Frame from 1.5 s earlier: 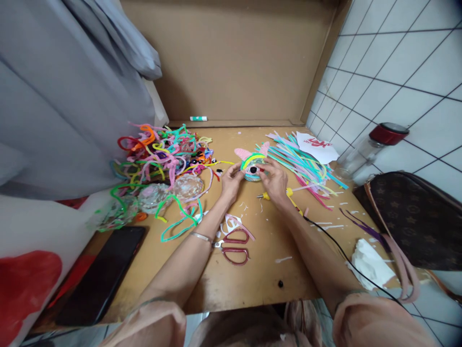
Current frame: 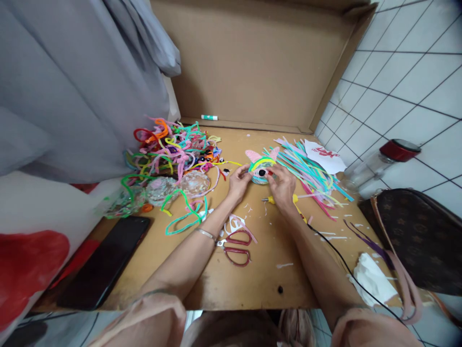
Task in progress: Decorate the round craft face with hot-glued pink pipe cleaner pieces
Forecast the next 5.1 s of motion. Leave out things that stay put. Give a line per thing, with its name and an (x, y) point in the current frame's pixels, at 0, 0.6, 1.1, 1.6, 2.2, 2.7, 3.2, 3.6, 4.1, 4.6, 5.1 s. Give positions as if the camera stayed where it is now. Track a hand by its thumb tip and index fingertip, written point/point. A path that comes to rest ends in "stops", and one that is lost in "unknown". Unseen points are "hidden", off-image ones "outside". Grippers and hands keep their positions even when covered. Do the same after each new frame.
small pink pipe cleaner loop: (257, 173) (257, 173) (258, 174) (259, 173) (259, 173) (259, 173) (260, 183) (249, 201) hidden hidden hidden
left hand: (256, 173)/(251, 167) (255, 173)/(248, 171) (255, 174)/(254, 174) (253, 175)/(254, 173) (257, 175)/(252, 171) (259, 175)/(256, 176) (255, 183)/(253, 183) (258, 180)/(252, 169) (264, 178)/(256, 169) (262, 177)/(256, 168) (257, 178)/(256, 171)

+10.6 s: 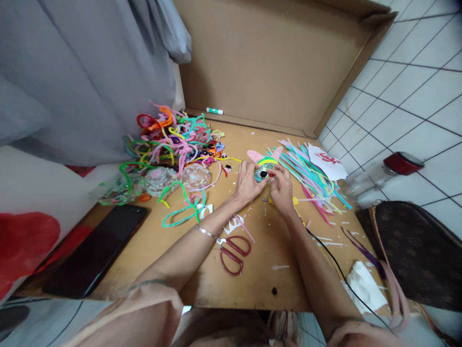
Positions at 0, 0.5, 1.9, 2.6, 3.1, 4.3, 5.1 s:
small pink pipe cleaner loop: hidden hidden (248, 197) (248, 197) (248, 197) (248, 197) (260, 175)
left hand: (268, 178)/(259, 171) (265, 177)/(259, 171) (259, 167)/(261, 171) (261, 167)/(261, 172) (262, 166)/(262, 168) (259, 165)/(261, 169) (256, 180)/(263, 176)

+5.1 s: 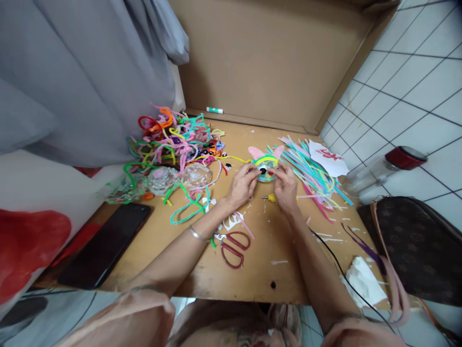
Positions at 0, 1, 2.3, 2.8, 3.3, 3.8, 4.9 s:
small pink pipe cleaner loop: (259, 173) (258, 172) (250, 179) (261, 174) (260, 173) (256, 169) (259, 167)
left hand: (255, 177)/(262, 174) (256, 175)/(260, 171) (245, 177)/(245, 180) (256, 173)/(253, 170) (257, 173)/(254, 174) (251, 170)/(251, 171) (251, 171)/(252, 172)
right hand: (278, 177)/(267, 171) (271, 177)/(263, 170) (257, 181)/(255, 177) (270, 172)/(272, 171) (270, 172)/(271, 169) (269, 168)/(267, 158) (266, 169)/(263, 165)

